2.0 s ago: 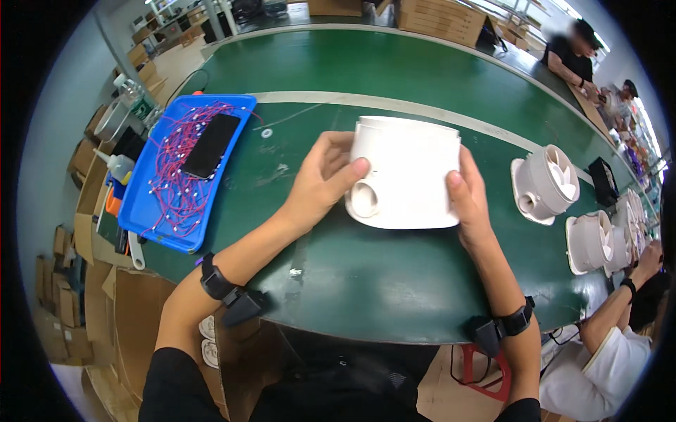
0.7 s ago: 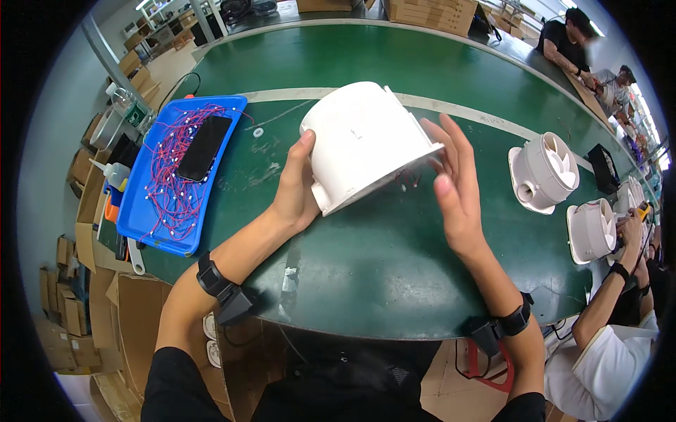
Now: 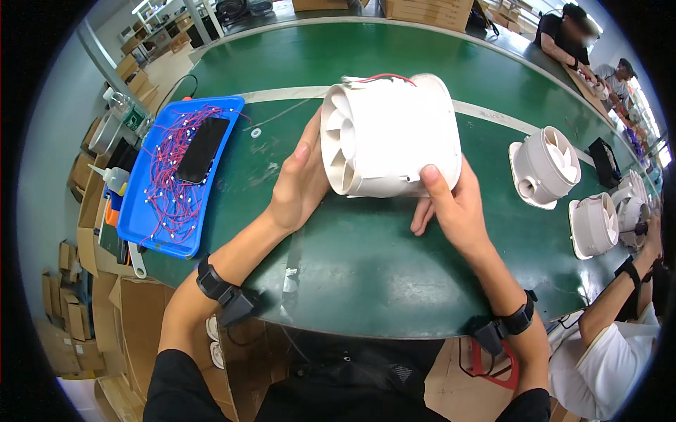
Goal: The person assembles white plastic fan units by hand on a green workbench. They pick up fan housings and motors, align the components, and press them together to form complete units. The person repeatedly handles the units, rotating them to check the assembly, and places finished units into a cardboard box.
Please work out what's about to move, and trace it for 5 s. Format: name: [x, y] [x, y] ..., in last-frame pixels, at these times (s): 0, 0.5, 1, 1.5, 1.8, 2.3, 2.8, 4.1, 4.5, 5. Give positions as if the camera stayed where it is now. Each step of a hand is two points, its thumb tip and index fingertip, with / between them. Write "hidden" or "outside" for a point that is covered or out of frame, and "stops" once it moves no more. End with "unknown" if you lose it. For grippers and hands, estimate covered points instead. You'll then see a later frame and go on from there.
white plastic fan unit: [391, 137] [386, 156] [376, 147] [382, 147] [376, 144] [382, 133] [378, 140] [385, 151] [358, 131] [390, 143]
left hand: [305, 138]/[338, 102] [352, 175]/[333, 109] [365, 174]/[328, 101] [367, 174]/[330, 105] [358, 165]/[332, 106] [344, 181]/[326, 117] [333, 172]/[325, 117] [353, 203]/[339, 106] [302, 134]/[310, 109] [347, 185]/[322, 104]
right hand: [426, 166]/[420, 140] [436, 156]/[443, 118] [437, 144]/[430, 136] [442, 150]/[424, 130] [435, 157]/[431, 125] [439, 165]/[447, 116] [436, 168]/[445, 118] [450, 141]/[412, 168] [414, 170]/[416, 132] [390, 209]/[442, 117]

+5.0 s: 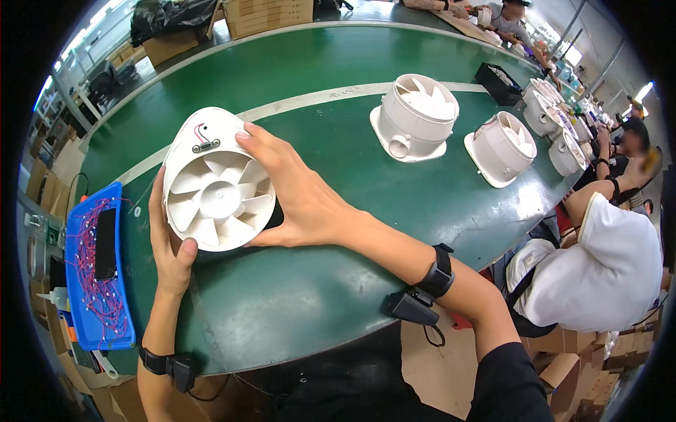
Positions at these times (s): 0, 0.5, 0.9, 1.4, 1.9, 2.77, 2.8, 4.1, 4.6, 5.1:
white plastic fan unit: [218, 181] [226, 175] [224, 177] [228, 194] [236, 195] [229, 196] [229, 196] [203, 187] [208, 182] [209, 183]
left hand: [193, 240]/[163, 168] [193, 217]/[179, 170] [219, 231]/[176, 169] [219, 225]/[189, 200] [233, 236]/[194, 168] [188, 247]/[187, 163] [189, 247]/[186, 162] [188, 218]/[195, 184] [204, 213]/[200, 185] [201, 216]/[199, 185]
right hand: [248, 240]/[242, 136] [258, 230]/[267, 118] [257, 228]/[265, 118] [258, 210]/[260, 128] [256, 219]/[263, 128] [268, 166]/[265, 153] [268, 166]/[265, 152] [258, 198]/[253, 183] [260, 198]/[257, 179] [262, 178]/[262, 179]

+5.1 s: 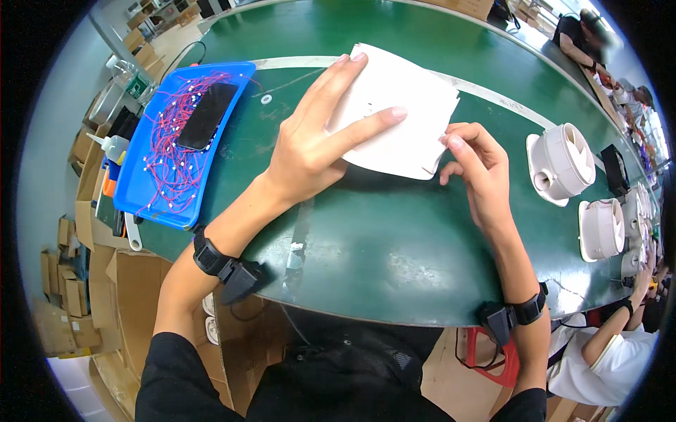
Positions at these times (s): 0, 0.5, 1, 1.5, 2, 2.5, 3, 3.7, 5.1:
white plastic fan unit: [395, 112] [389, 110] [385, 104] [383, 104] [381, 104] [376, 87] [390, 111] [398, 118] [393, 111]
left hand: [359, 137]/[393, 108] [343, 132]/[392, 104] [342, 131]/[381, 94] unknown
right hand: [453, 139]/[446, 139] [467, 138]/[465, 162] [443, 140]/[433, 121] [465, 127]/[467, 107] [461, 105]/[475, 73] [428, 141]/[433, 140] [426, 145]/[440, 157] [441, 151]/[428, 162] [442, 146]/[438, 147]

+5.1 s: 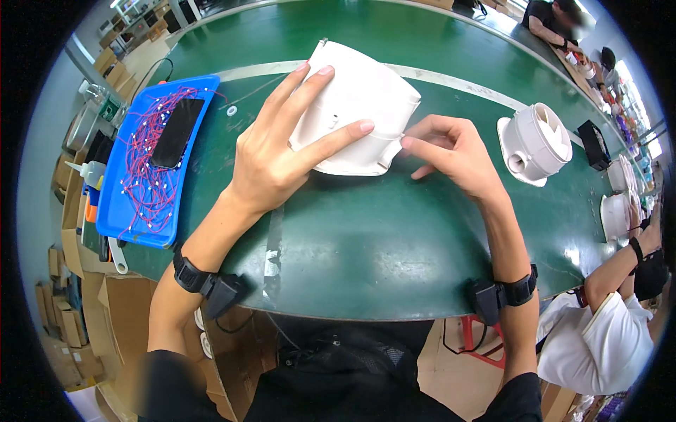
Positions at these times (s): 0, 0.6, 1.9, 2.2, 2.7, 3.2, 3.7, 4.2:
white plastic fan unit: [354, 110] [354, 110] [342, 103] [318, 77] [316, 81] [371, 123] [432, 211] [549, 222]
left hand: [326, 142]/[362, 119] [325, 138]/[363, 119] [306, 126]/[342, 98] [280, 108]/[277, 53] [287, 101]/[271, 61] [323, 159]/[363, 128] [304, 198]/[330, 149] [284, 263]/[304, 250]
right hand: [407, 139]/[404, 141] [408, 137]/[405, 142] [405, 140]/[403, 144] [408, 191]/[406, 199] [450, 105]/[442, 97] [407, 143]/[415, 81] [432, 264]/[453, 210] [554, 278]/[568, 259]

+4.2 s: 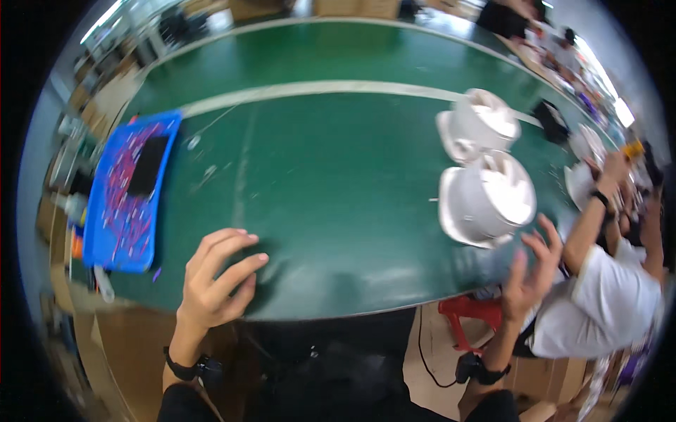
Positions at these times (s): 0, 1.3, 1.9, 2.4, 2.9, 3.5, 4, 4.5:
white plastic fan unit: hidden [212, 379] [213, 378] [214, 376] [170, 381] [91, 205] [224, 123] [251, 177]
white plastic fan unit: hidden [203, 349] [201, 348] [196, 348] [161, 347] [189, 206] [316, 87] [316, 87]
left hand: [248, 272]/[261, 257] [227, 365]/[212, 360] [217, 363]/[206, 358] [205, 363]/[200, 362] [159, 372]/[154, 365] [141, 216]/[148, 180] [246, 145]/[255, 108] [210, 165]/[224, 142]
right hand: [519, 254]/[528, 232] [298, 314]/[294, 256] [303, 315]/[302, 254] [297, 316]/[297, 255] [297, 316]/[290, 269] [320, 310]/[313, 279] [324, 305]/[319, 284] [312, 315]/[364, 211]

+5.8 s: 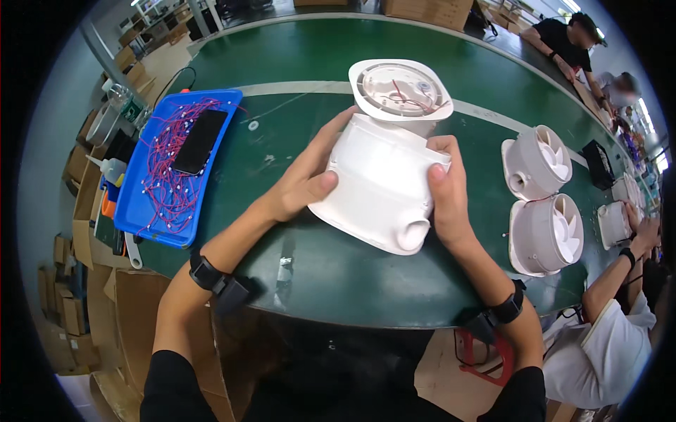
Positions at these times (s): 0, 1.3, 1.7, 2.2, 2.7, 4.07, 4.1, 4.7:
white plastic fan unit: [380, 184] [357, 164] [366, 185] [402, 201] [384, 159] [372, 148] [374, 145] [398, 149]
left hand: [341, 177]/[354, 110] [298, 112]/[319, 109] [330, 123]/[352, 139] [316, 120]/[353, 136] [377, 211]/[339, 117] [290, 149]/[334, 125] [291, 147]/[331, 123] [347, 182]/[336, 115]
right hand: [428, 166]/[426, 154] [421, 167]/[392, 156] [431, 167]/[390, 156] [478, 182]/[413, 168] [388, 204]/[446, 131] [432, 185]/[443, 129] [435, 181]/[440, 130] [469, 156]/[444, 126]

